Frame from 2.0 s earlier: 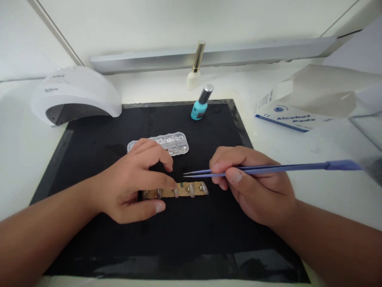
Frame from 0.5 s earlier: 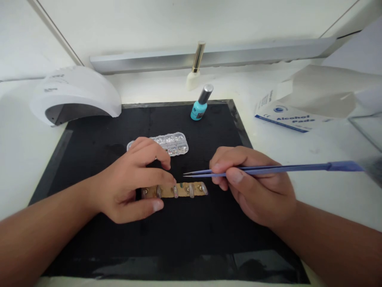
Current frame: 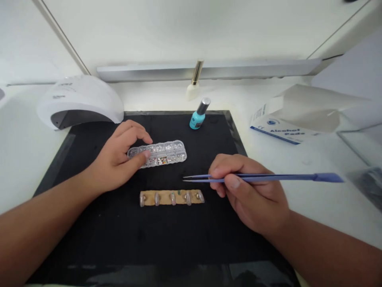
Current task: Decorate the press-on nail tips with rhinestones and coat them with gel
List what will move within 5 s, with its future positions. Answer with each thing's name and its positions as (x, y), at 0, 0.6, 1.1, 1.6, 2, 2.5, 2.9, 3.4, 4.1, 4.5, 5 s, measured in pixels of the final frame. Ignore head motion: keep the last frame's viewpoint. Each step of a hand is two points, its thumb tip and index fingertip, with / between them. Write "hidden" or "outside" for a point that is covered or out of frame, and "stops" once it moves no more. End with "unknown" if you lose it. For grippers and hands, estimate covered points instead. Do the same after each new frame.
long blue-purple tweezers: (255, 178) (262, 165) hidden (234, 133) (244, 129) (239, 140) (225, 156) (217, 157) (215, 155) stops
left hand: (146, 150)/(151, 146) (154, 164)/(165, 160) (153, 161)/(163, 161) (155, 162)/(166, 162) (169, 163)/(175, 153) (174, 156)/(174, 158) (170, 145)/(178, 150) stops
right hand: (225, 174)/(212, 177) (235, 155)/(221, 159) (282, 157)/(254, 156) (206, 137)/(200, 144) (216, 130)/(211, 139) (208, 146)/(201, 149) (199, 154)/(191, 154) (190, 156)/(186, 157) (188, 155)/(185, 158) (188, 156)/(185, 158) (188, 155)/(184, 155)

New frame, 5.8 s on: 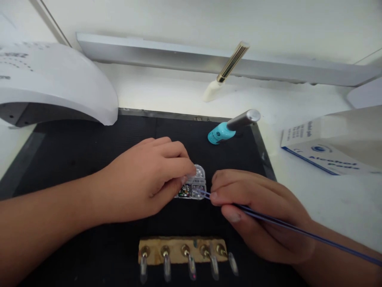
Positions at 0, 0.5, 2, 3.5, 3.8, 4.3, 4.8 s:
left hand: (181, 174)/(192, 181) (180, 177)/(191, 176) outside outside/(218, 278) outside/(217, 280) outside/(217, 282) outside/(216, 285)

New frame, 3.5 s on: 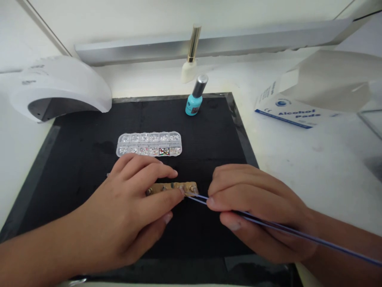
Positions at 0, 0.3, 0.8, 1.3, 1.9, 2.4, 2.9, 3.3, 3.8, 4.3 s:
long blue-purple tweezers: (277, 227) (281, 226) (295, 221) (296, 214) (298, 215) (299, 214) (299, 214) (300, 213) (301, 212) hidden
left hand: (163, 209)/(187, 196) (164, 207)/(185, 196) (166, 207)/(186, 198) (164, 204)/(182, 196) (167, 206)/(186, 195) (167, 204)/(186, 196) (167, 203)/(185, 195) (158, 202)/(172, 203) (145, 182)/(154, 188) (101, 160)/(106, 162)
right hand: (217, 210)/(209, 214) (219, 212)/(213, 212) (233, 206)/(225, 212) (233, 195)/(227, 204) (233, 195)/(228, 205) (233, 195)/(229, 205) (232, 196)/(228, 204) (234, 196)/(232, 205) (233, 195)/(228, 201) unknown

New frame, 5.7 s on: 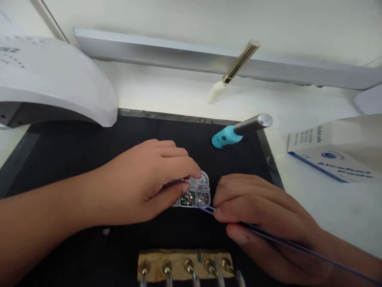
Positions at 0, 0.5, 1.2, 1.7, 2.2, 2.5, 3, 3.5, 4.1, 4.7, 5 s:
long blue-purple tweezers: (279, 241) (272, 234) (270, 235) (270, 234) (274, 231) (282, 230) (287, 232) hidden hidden hidden hidden
left hand: (185, 182)/(199, 184) (187, 183)/(201, 185) (185, 182)/(203, 185) (184, 182)/(203, 184) (185, 182)/(201, 185) (185, 181)/(202, 184) (185, 181)/(203, 181) (188, 189)/(203, 181) outside outside outside
right hand: (222, 215)/(217, 219) (220, 219)/(212, 218) (216, 218)/(212, 217) (219, 219)/(213, 217) (229, 217)/(220, 217) (243, 221)/(226, 220) (246, 222)/(228, 222) unknown

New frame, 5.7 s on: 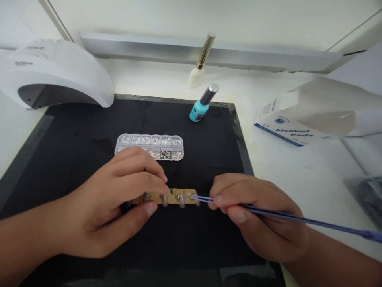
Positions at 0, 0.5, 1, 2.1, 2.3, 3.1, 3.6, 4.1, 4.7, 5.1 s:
long blue-purple tweezers: (273, 214) (277, 211) (272, 213) (267, 212) (265, 213) (264, 212) (265, 212) (264, 213) (264, 213) (269, 214)
right hand: (224, 206)/(213, 209) (237, 208)/(218, 205) (232, 207)/(215, 209) (230, 211)/(216, 209) (227, 208)/(213, 209) (228, 211)/(211, 210) (229, 210)/(213, 210) (228, 209)/(212, 208) (228, 210)/(213, 212) (235, 214)/(218, 210)

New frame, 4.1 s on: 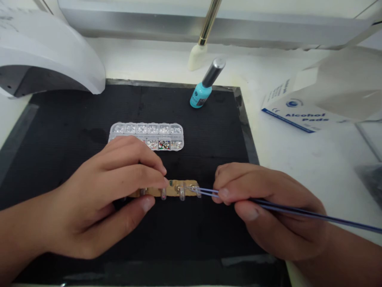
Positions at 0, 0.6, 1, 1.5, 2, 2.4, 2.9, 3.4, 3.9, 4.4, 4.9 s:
long blue-purple tweezers: (283, 209) (283, 209) (290, 210) hidden hidden (281, 108) (246, 126) (225, 124) (221, 136) (218, 132) (218, 133)
left hand: (145, 188)/(167, 190) (144, 187)/(166, 190) (140, 187)/(164, 188) (130, 153)/(146, 148) (133, 110)/(146, 103) (156, 132)/(159, 132) (157, 140)/(169, 135) (156, 136)/(165, 138) (156, 137)/(168, 135) stops
right hand: (236, 203)/(217, 203) (236, 205)/(219, 207) (244, 209)/(225, 205) (266, 201)/(245, 203) unknown

